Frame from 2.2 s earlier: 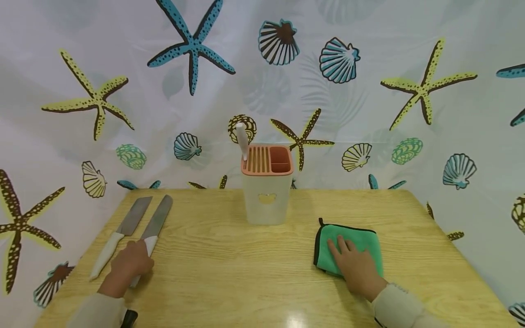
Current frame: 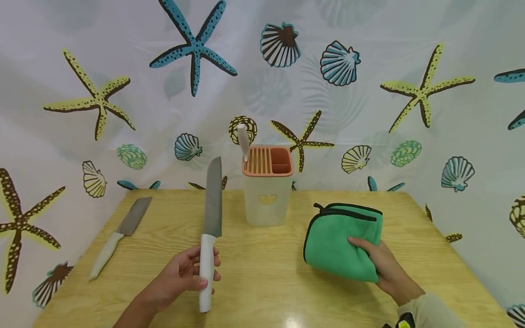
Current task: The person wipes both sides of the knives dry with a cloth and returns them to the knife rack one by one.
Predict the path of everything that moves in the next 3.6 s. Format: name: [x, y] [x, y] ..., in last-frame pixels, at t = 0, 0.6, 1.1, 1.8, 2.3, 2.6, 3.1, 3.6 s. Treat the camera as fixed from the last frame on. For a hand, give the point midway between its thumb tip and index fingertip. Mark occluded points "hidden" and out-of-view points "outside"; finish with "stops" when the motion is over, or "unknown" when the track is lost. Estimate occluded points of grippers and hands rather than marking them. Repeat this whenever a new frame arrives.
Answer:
long knife with white handle: [210, 230] [251, 250] [266, 261] [271, 267] [284, 256] [284, 255] [287, 262] [288, 250]
green cloth with black trim: [343, 241] [330, 235] [287, 229] [287, 230] [298, 190] [295, 207] [297, 216] [311, 203]
left hand: [217, 258] [253, 279] [273, 280] [279, 287] [282, 292] [281, 289] [285, 294] [287, 288]
right hand: [346, 229] [331, 222] [287, 235] [288, 239] [296, 200] [294, 216] [297, 224] [305, 200]

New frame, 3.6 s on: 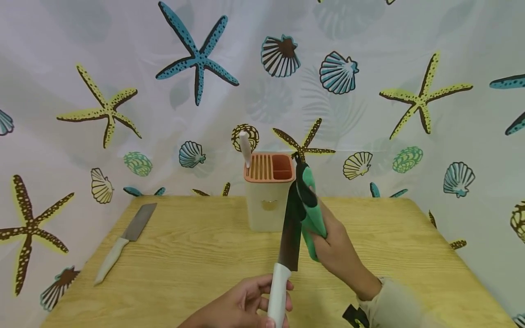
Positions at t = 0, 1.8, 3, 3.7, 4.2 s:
long knife with white handle: [288, 255] [288, 217] [298, 262] [296, 260] [277, 301]
green cloth with black trim: [311, 209] [281, 272] [311, 209] [352, 203] [286, 251]
left hand: [287, 294] [277, 287] [291, 307] [289, 301] [290, 282]
right hand: [306, 206] [274, 279] [313, 217] [357, 198] [296, 257]

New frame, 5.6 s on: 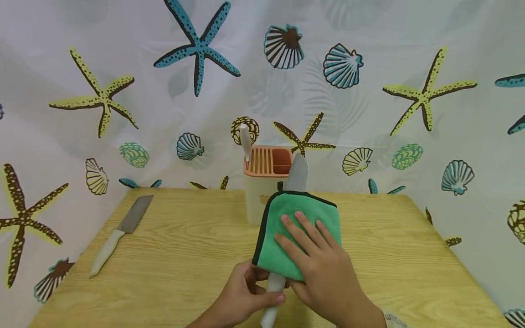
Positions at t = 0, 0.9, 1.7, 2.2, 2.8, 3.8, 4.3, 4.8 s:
long knife with white handle: [277, 280] [296, 242] [290, 251] [299, 246] [277, 229] [239, 189] [233, 189] [233, 185]
green cloth with black trim: [298, 235] [323, 180] [310, 205] [373, 197] [344, 248] [339, 264] stops
left hand: [287, 272] [291, 271] [290, 264] [285, 269] [271, 249] [235, 197] [230, 190] [232, 181]
right hand: [283, 248] [317, 192] [306, 215] [369, 182] [325, 245] [288, 178] [288, 175] [288, 173]

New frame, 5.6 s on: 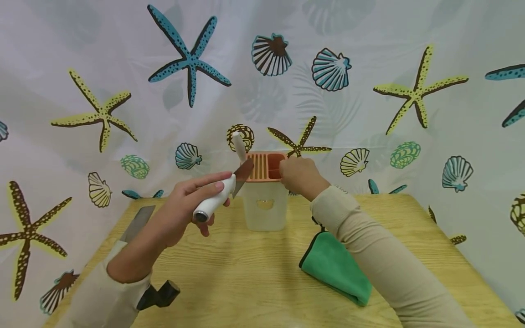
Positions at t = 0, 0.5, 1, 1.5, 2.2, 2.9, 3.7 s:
long knife with white handle: [228, 186] [224, 182] [231, 174] [236, 165] [242, 156] [248, 165] [251, 162]
left hand: [230, 179] [224, 176] [232, 165] [244, 164] [244, 142] [250, 144] [213, 159]

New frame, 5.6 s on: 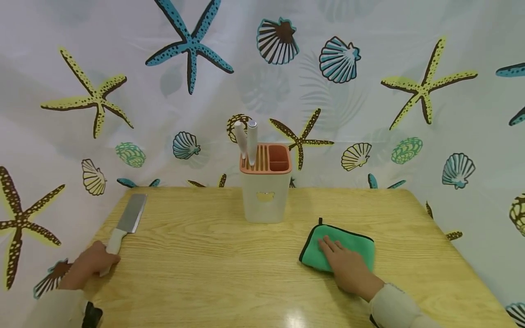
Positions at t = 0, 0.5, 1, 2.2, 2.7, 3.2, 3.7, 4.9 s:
square-tipped knife with cream handle: hidden [127, 229] [142, 214] [242, 248] [260, 287] [281, 263] [268, 271] [278, 202]
green cloth with black trim: [339, 250] [342, 249] [342, 241] [321, 231] [280, 247] [302, 201] [291, 226] [277, 252]
right hand: [326, 248] [330, 243] [345, 229] [319, 224] [282, 254] [301, 212] [291, 237] [285, 259]

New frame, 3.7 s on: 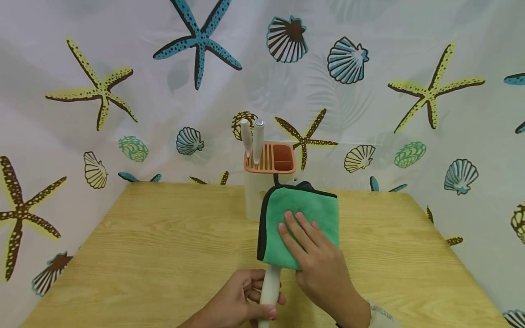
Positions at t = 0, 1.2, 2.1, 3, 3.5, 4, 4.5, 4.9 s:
square-tipped knife with cream handle: [273, 271] [284, 202] [283, 257] [279, 203] [292, 255] [285, 248] [283, 202] [284, 279]
green cloth with black trim: [299, 226] [284, 252] [314, 199] [279, 257] [306, 198] [345, 199] [279, 262] [291, 227]
left hand: [282, 290] [279, 284] [282, 296] [282, 279] [290, 293] [288, 290] [289, 277] [293, 291]
right hand: [296, 237] [290, 259] [323, 196] [287, 261] [314, 206] [354, 191] [289, 262] [297, 235]

